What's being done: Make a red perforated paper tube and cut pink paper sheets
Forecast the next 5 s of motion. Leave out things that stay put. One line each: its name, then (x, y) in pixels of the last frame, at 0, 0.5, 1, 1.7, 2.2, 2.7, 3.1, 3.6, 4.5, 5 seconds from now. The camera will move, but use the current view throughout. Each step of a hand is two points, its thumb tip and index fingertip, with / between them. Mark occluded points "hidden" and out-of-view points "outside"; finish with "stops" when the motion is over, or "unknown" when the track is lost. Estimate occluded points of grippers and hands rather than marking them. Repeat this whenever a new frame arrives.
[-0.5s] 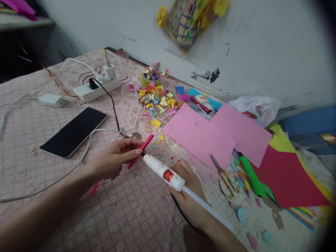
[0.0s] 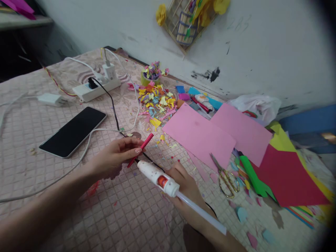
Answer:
folded red paper strip: (141, 150) (142, 152) (143, 157) (164, 187) (176, 188) (176, 199) (164, 205) (159, 208) (157, 208) (155, 209)
white hot glue gun: (158, 178) (174, 162) (172, 133) (168, 133) stops
left hand: (144, 150)/(145, 147) (144, 154)/(147, 150) (144, 155)/(147, 153) (167, 184)/(171, 182) (184, 199)/(181, 196) (175, 205)/(169, 207) (162, 207)/(164, 200) (147, 242)/(156, 241) (126, 235)/(149, 239) (125, 239)/(136, 238)
right hand: (164, 184)/(165, 187) (176, 169)/(176, 175) (170, 143)/(169, 140) (179, 170)/(174, 168) (185, 179)/(186, 184) (195, 191)/(191, 181) (198, 202)/(192, 200) (181, 242)/(171, 238) (181, 232)/(169, 226) (185, 232)/(172, 224)

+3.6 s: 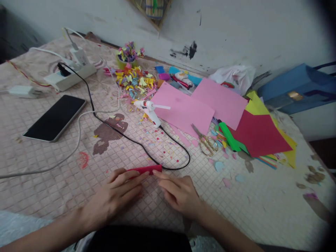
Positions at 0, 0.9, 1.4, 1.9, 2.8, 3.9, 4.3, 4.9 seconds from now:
folded red paper strip: (144, 169) (144, 171) (142, 172) (143, 170) (143, 170) (148, 172) (164, 143) (165, 154)
left hand: (136, 193)/(143, 191) (118, 191)/(137, 191) (117, 193)/(127, 192) (134, 191)/(139, 189) (134, 189)/(138, 189) (145, 173)/(142, 171) (168, 150)/(158, 152) (173, 159)/(163, 162)
right hand: (165, 189)/(156, 188) (165, 184)/(156, 183) (169, 185)/(159, 181) (168, 184)/(161, 183) (165, 183)/(159, 182) (177, 174)/(172, 173) (193, 136)/(183, 141) (175, 146)/(174, 151)

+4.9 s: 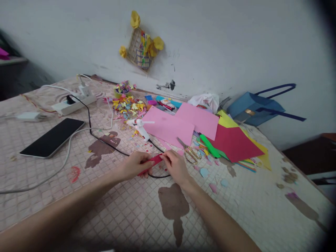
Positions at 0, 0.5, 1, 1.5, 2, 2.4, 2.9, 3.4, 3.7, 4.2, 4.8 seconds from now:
left hand: (159, 163)/(152, 169) (159, 162)/(151, 170) (155, 158)/(148, 166) (156, 163)/(150, 167) (155, 161)/(154, 161) (155, 164)/(154, 167) (156, 163)/(154, 167) (156, 163)/(152, 164) (156, 164)/(153, 165) (156, 166)/(152, 167) (156, 168)/(153, 169)
right hand: (162, 155)/(162, 160) (164, 152)/(164, 158) (179, 147)/(180, 156) (163, 162)/(163, 160) (160, 163)/(162, 165) (157, 165)/(162, 170) (157, 166)/(161, 172) (161, 169)/(155, 170) (160, 173)/(155, 175) (157, 172)/(155, 174) (157, 170)/(156, 175)

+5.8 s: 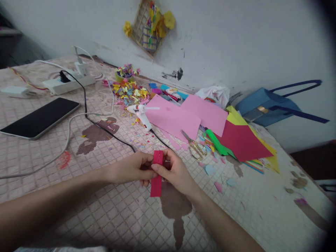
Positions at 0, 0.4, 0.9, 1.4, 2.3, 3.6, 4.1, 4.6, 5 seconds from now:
folded red paper strip: (156, 175) (156, 176) (152, 182) (151, 176) (152, 168) (152, 162) (150, 164) stops
left hand: (160, 176)/(158, 176) (161, 179)/(156, 180) (163, 175)/(159, 183) (163, 165)/(156, 176) (154, 148)/(143, 159) (157, 168)/(155, 168) (158, 155)/(153, 167) stops
right hand: (154, 164)/(158, 159) (157, 162)/(160, 153) (155, 161)/(159, 161) (162, 153)/(162, 159) (167, 150)/(167, 156) (166, 150)/(167, 155) (162, 153)/(161, 163) (161, 155)/(159, 165) (159, 156)/(158, 166)

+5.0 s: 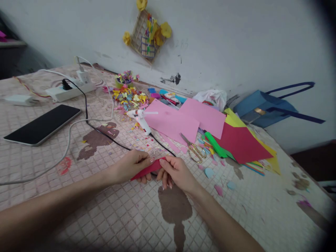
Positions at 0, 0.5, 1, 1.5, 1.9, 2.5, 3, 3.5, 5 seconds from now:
right hand: (158, 160)/(158, 169) (159, 164)/(160, 170) (160, 165)/(158, 172) (158, 168)/(158, 174) (156, 170)/(158, 174) (157, 172)/(156, 176) (158, 172)/(156, 178) (160, 164)/(160, 162) (165, 158)/(163, 162)

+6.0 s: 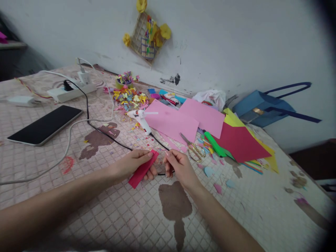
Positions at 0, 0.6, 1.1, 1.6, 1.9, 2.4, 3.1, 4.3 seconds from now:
folded red paper strip: (143, 169) (151, 163) (156, 161) (153, 159) (152, 159) (154, 162) (152, 169) (147, 174)
left hand: (159, 154)/(155, 164) (160, 160)/(160, 171) (160, 164)/(157, 172) (159, 167)/(160, 163) (160, 166)/(159, 157) (152, 154)/(149, 162) (158, 163)/(155, 167) (155, 159)/(151, 167)
right hand: (165, 152)/(164, 161) (165, 153)/(165, 158) (166, 156)/(164, 157) (160, 163)/(161, 155) (158, 159)/(161, 156) (155, 163)/(159, 159) (156, 159)/(156, 161) (153, 165)/(157, 165)

